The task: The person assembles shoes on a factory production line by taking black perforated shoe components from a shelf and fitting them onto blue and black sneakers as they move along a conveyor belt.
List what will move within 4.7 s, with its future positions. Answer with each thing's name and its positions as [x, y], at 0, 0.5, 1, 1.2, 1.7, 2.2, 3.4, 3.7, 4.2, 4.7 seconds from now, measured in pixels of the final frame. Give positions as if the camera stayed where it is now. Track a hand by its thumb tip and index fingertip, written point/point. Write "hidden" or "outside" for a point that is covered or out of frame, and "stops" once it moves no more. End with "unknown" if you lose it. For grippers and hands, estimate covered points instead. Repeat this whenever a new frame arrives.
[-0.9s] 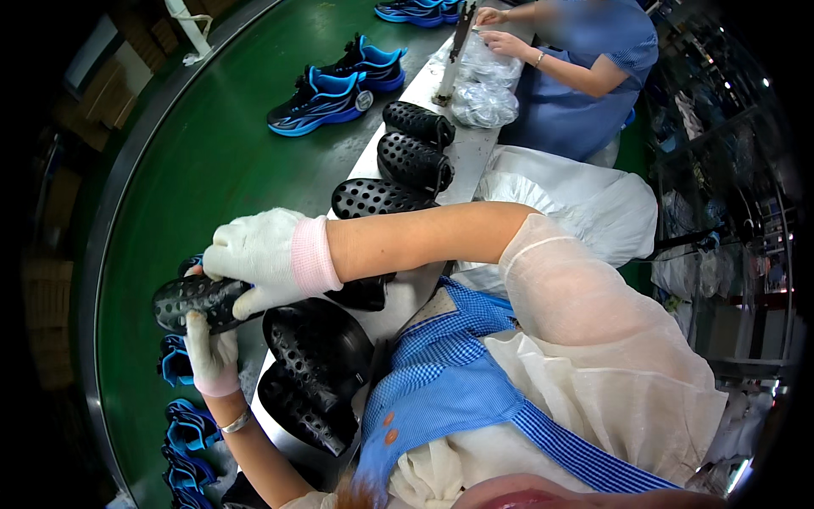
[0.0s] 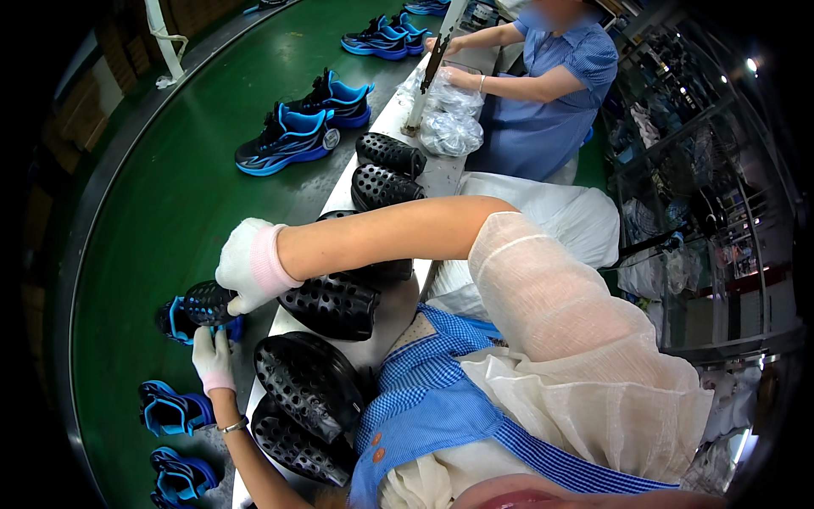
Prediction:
blue and black sneaker: [188, 322] [191, 324] [198, 337] [189, 325] [184, 338] [184, 339] [190, 345] [190, 341] [188, 348] [187, 349]
left hand: [221, 334]/[218, 326] [229, 327]/[223, 325] [227, 334]/[224, 329] [232, 327]/[235, 335] [236, 331]/[229, 335] [231, 336]/[229, 343] [229, 340]/[224, 345] [232, 336]/[227, 343] [232, 337]/[227, 343] [215, 353]/[205, 356]
right hand: [241, 309]/[257, 281] [221, 311]/[233, 277] [196, 332]/[194, 323] [199, 336]/[195, 334] [197, 342]/[193, 343] [197, 344]/[191, 344] [198, 347]/[195, 346] [200, 340]/[196, 341] [195, 348]/[194, 343] [242, 256]/[244, 243]

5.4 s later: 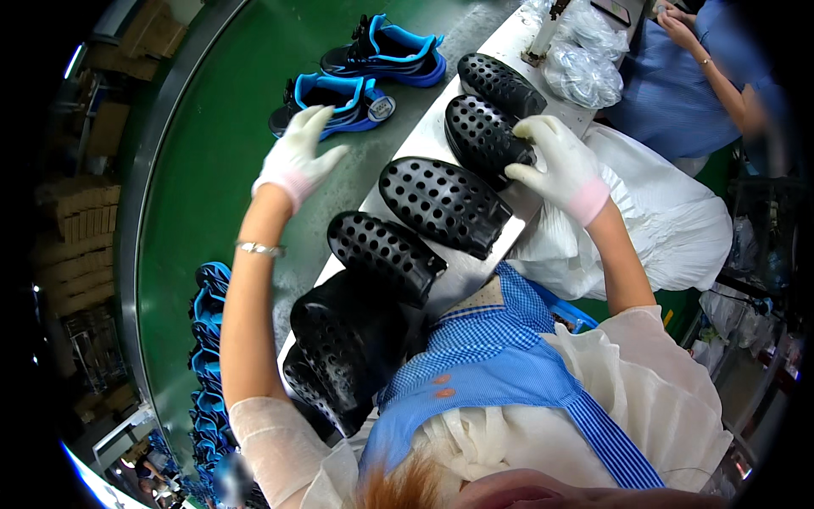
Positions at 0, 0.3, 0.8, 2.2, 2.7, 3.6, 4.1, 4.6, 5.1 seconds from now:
blue and black sneaker with round tag: [331, 106] [330, 117] [282, 184] [264, 223] [276, 197] [278, 199] [281, 202] [280, 204] [283, 225]
black perforated shoe insert: [487, 135] [489, 138] [488, 133] [267, 212] [288, 176] hidden hidden hidden [289, 199]
left hand: [338, 149]/[326, 109] [363, 132]/[346, 122] [296, 224]/[286, 195] [227, 227]/[254, 210] [306, 212]/[308, 206] [329, 208]/[329, 209] [333, 207]/[333, 214] [330, 207]/[328, 206] [233, 227]/[247, 203]
right hand: [513, 169]/[520, 133] [512, 171]/[520, 134] [514, 164]/[524, 133] [273, 237]/[288, 201] [272, 182]/[291, 149] [295, 185]/[290, 174] [296, 202]/[302, 184] [284, 198]/[291, 184] [293, 207]/[311, 173]

